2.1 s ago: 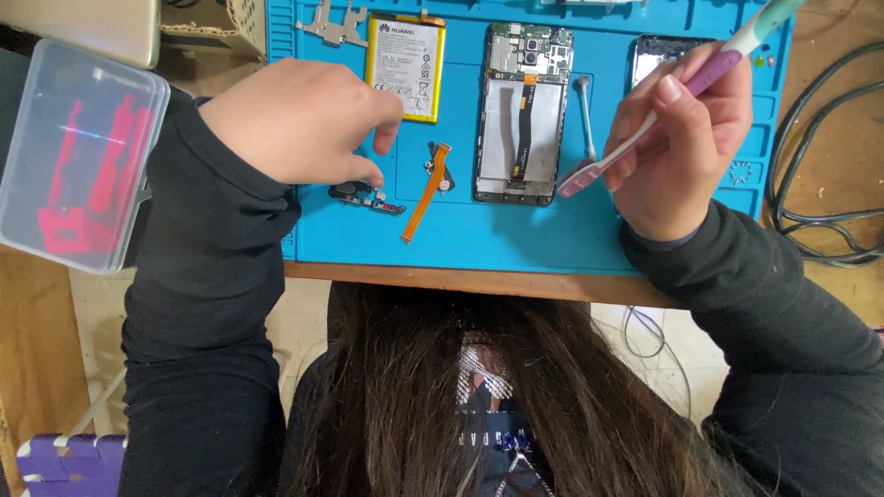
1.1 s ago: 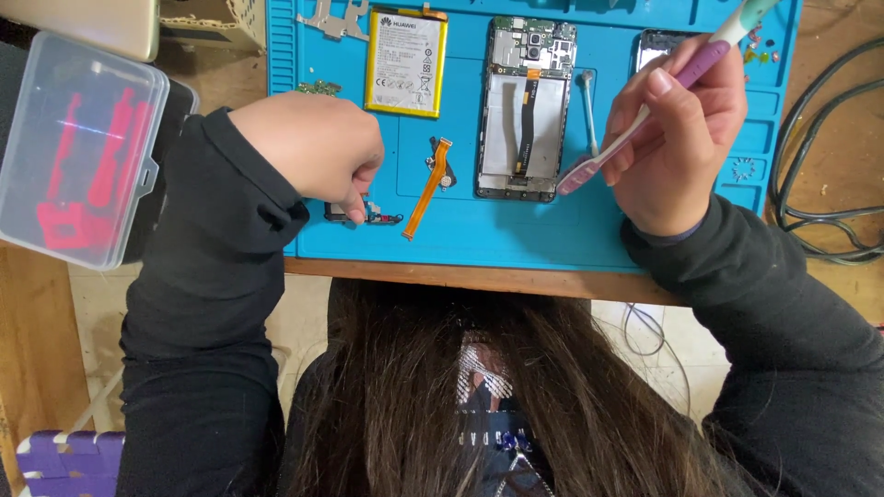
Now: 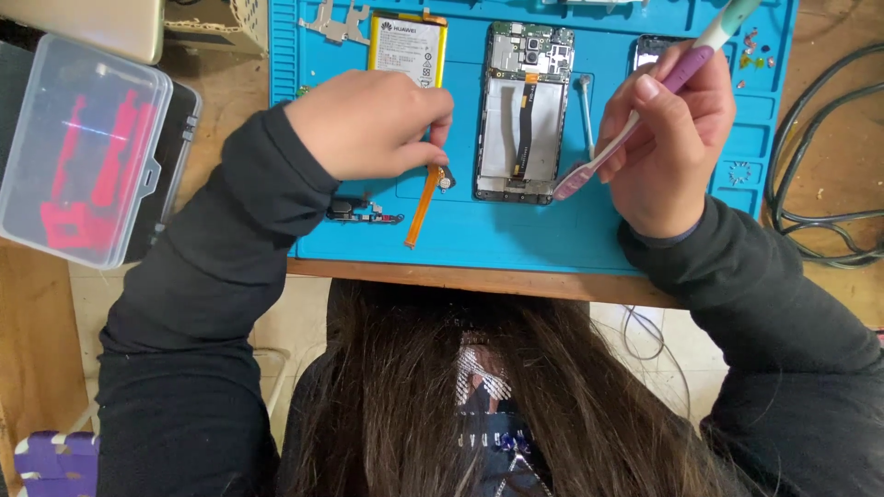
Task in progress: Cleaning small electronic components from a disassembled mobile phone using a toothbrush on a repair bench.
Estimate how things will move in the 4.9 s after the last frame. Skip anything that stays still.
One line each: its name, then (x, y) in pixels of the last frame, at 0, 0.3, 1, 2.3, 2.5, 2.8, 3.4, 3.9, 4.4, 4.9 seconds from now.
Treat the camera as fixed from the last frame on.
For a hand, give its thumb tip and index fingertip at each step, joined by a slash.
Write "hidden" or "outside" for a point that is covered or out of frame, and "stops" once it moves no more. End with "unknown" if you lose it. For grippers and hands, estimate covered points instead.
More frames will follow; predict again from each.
purple, white and green toothbrush: (663, 94) (658, 93) (656, 90) (643, 92) (643, 93) (642, 91) (644, 95) (587, 445) (625, 326) (838, 52)
orange flex ribbon cable: (424, 199) (409, 202) (373, 168) (375, 183) (366, 185) stops
small black board with round vibration motor: (445, 177) (445, 177) (445, 177) (445, 177) (445, 177) (445, 177) (445, 177) (446, 162) (571, 133) (581, 106)
small green circuit board: (304, 91) (304, 91) (304, 91) (323, 95) (325, 96) (324, 104) hidden hidden (375, 154) (375, 154)
left hand: (442, 158)/(429, 140) (411, 155)/(361, 153) (347, 119)/(274, 167) (361, 181)/(345, 157) (319, 91)/(296, 75) (314, 106)/(302, 88) (414, 166)/(402, 116) (433, 161)/(410, 136) (509, 103)/(460, 107) (567, 131)/(592, 89)
right hand: (641, 80)/(651, 84) (635, 80)/(648, 85) (632, 78)/(643, 85) (625, 80)/(634, 84) (622, 79)/(633, 83) (623, 78)/(631, 81) (625, 81)/(636, 83) (649, 417)/(629, 415) (685, 360)/(684, 341) (781, 60)/(776, 19)

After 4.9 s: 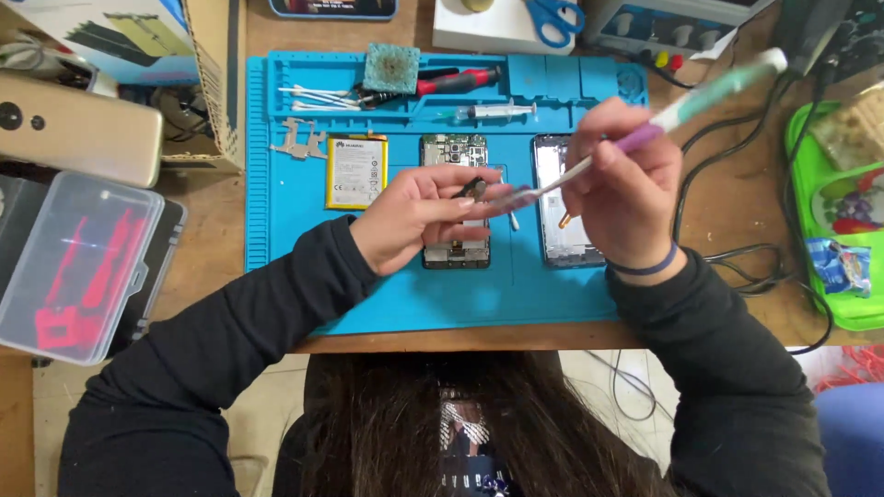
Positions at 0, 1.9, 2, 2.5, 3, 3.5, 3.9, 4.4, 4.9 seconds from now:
purple, white and green toothbrush: (633, 142) (547, 149) (545, 148) (535, 136) (547, 157) (562, 158) (569, 165) (566, 171) (583, 158)
small black board with round vibration motor: (472, 189) hidden hidden hidden (485, 232) (465, 196) (475, 211) (484, 224) (488, 229)
left hand: (481, 207)/(500, 174) (484, 209)/(508, 201) (482, 206)/(506, 198) (471, 201)/(497, 184) (484, 227)/(514, 224) (406, 155)/(502, 172) (434, 175)/(512, 197) (480, 225)/(510, 212) (482, 234)/(509, 213)
right hand: (600, 149)/(592, 125) (543, 470)/(450, 438) (592, 444)/(518, 418) (849, 136)/(825, 118) (619, 86)/(592, 56) (609, 110)/(626, 82) (624, 106)/(636, 88) (616, 113)/(620, 85) (635, 91)/(629, 66)

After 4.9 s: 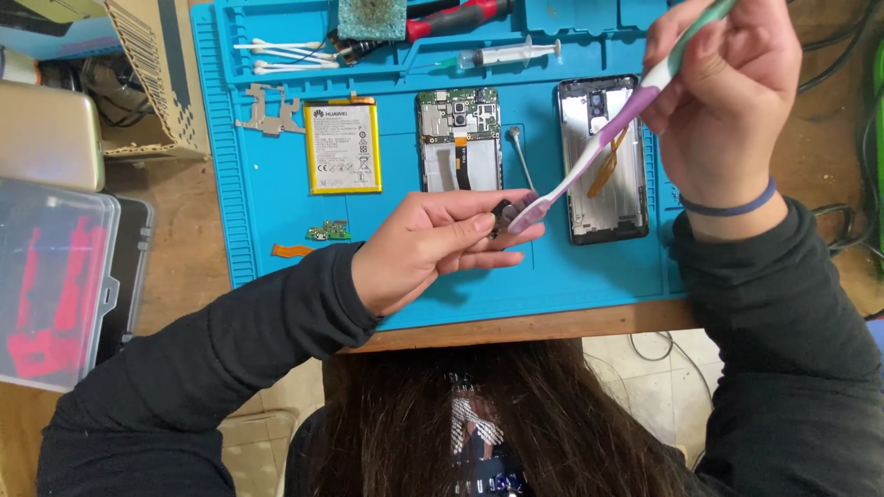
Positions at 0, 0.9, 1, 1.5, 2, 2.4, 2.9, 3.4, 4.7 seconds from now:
purple, white and green toothbrush: (622, 120) (610, 146) (628, 142) (636, 135) (603, 145) (590, 160) (609, 147) (594, 179) (577, 161)
small black board with round vibration motor: (503, 215) (510, 232) (515, 245) (507, 244) (486, 239) (490, 250) (491, 248) (496, 277) (488, 261)
left hand: (496, 226)/(527, 193) (502, 243)/(538, 210) (507, 253)/(546, 223) (502, 248)/(541, 217) (487, 219)/(535, 206) (494, 239)/(540, 220) (495, 236)/(539, 225) (509, 263)/(550, 261) (498, 244)/(540, 229)
right hand: (701, 26)/outside (684, 43)/outside (718, 37)/outside (747, 33)/outside (686, 51)/(682, 11) (669, 69)/(661, 15) (700, 52)/outside (665, 104)/(665, 22) (591, 147)/(575, 123)

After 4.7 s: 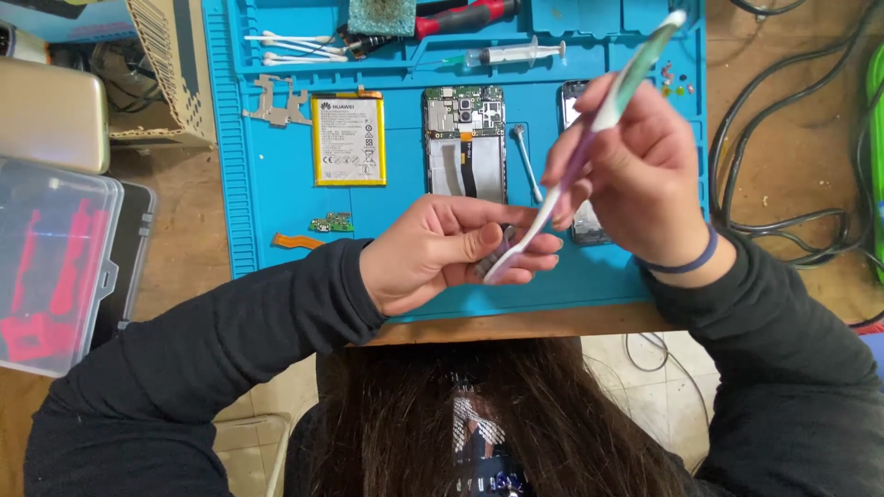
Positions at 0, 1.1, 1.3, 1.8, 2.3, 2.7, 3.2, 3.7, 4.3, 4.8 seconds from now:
purple, white and green toothbrush: (583, 152) (614, 150) (578, 176) (607, 148) (598, 153) (607, 159) (592, 162) (551, 189) (584, 158) (627, 128)
small black board with round vibration motor: (493, 251) (505, 265) (506, 272) (494, 258) (490, 256) (497, 267) (499, 276) (489, 281) (497, 260) (494, 256)
left hand: (504, 233)/(544, 222) (509, 260)/(550, 249) (513, 264)/(557, 256) (500, 244)/(546, 235) (499, 237)/(546, 235) (505, 251)/(551, 247) (510, 260)/(552, 260) (509, 249)/(548, 253) (504, 244)/(539, 237) (501, 236)/(537, 238)
right hand: (597, 137)/(581, 115) (648, 123)/(623, 103) (584, 165)/(571, 139) (643, 121)/(615, 99) (628, 133)/(602, 102) (629, 151)/(607, 120) (612, 143)/(583, 104) (557, 189)/(535, 142) (604, 133)/(590, 106) (680, 85)/(653, 54)

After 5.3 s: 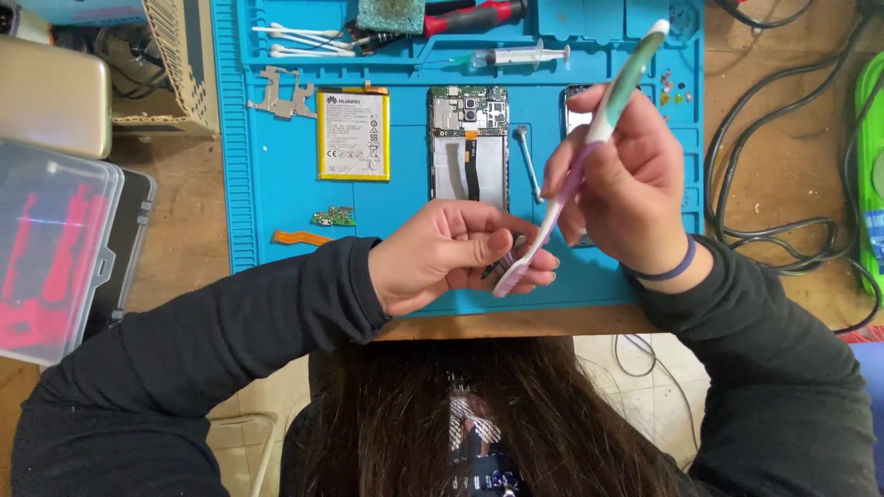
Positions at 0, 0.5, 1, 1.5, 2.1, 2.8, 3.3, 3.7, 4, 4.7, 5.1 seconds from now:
purple, white and green toothbrush: (580, 163) (655, 133) (640, 133) (641, 133) (634, 138) (545, 224) (544, 225) (540, 225) (542, 225) (548, 221) (621, 160)
small black board with round vibration motor: (501, 258) (480, 237) (494, 219) (490, 225) (492, 226) (483, 209) (486, 214) (485, 218) (490, 227) (495, 217) (506, 232)
left hand: (511, 240)/(544, 238) (497, 196)/(513, 213) (495, 203)/(534, 187) (489, 202)/(527, 181) (493, 204)/(518, 182) (476, 187)/(491, 171) (480, 194)/(492, 172) (478, 195)/(490, 171) (493, 205)/(499, 172) (491, 203)/(501, 192) (504, 227)/(520, 214)
right hand: (594, 141)/(575, 111) (684, 87)/(666, 81) (661, 86)/(649, 86) (657, 91)/(647, 93) (648, 94)/(639, 94) (485, 258)/(502, 179) (484, 259)/(496, 181) (483, 261)/(489, 188) (487, 257)/(492, 191) (490, 253)/(500, 188) (641, 137)/(608, 128)

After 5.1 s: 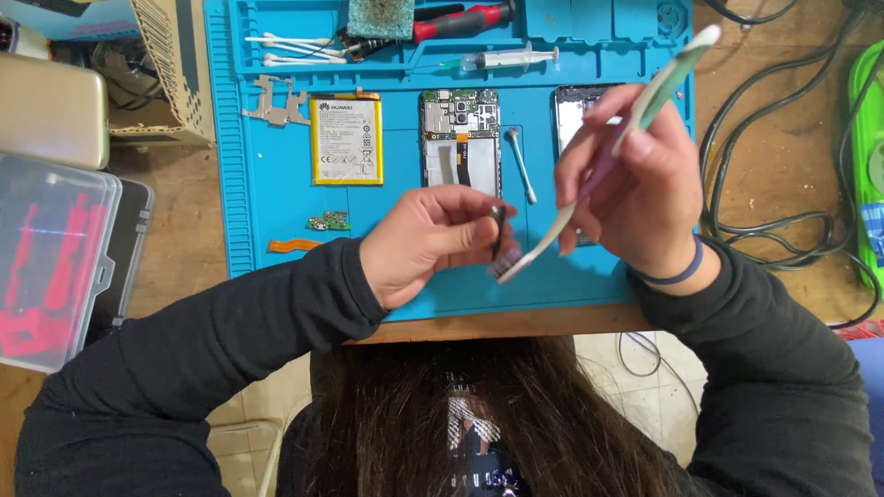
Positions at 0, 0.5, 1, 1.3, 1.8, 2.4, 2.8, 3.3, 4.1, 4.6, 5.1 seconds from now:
purple, white and green toothbrush: (605, 157) (607, 155) (614, 151) (600, 165) (563, 198) (580, 169) (572, 183) (593, 155) (581, 166) (568, 174) (586, 168)
small black board with round vibration motor: (497, 232) (507, 296) (507, 288) (508, 298) (508, 284) (506, 282) (508, 270) (504, 271) (503, 270) (503, 278) (502, 269)
left hand: (495, 226)/(511, 213) (507, 286)/(532, 279) (506, 281)/(530, 273) (508, 295)/(534, 290) (507, 282)/(533, 283) (507, 274)/(521, 263) (506, 267)/(523, 258) (503, 263)/(521, 256) stops
right hand: (624, 134)/(591, 126) (645, 114)/(611, 105) (653, 108)/(614, 105) (633, 121)/(591, 117) (589, 177)/(550, 160) (611, 135)/(572, 122) (603, 158)/(558, 139) (630, 128)/(586, 111) (614, 121)/(585, 110) (592, 128)/(572, 117) (622, 118)/(599, 106)

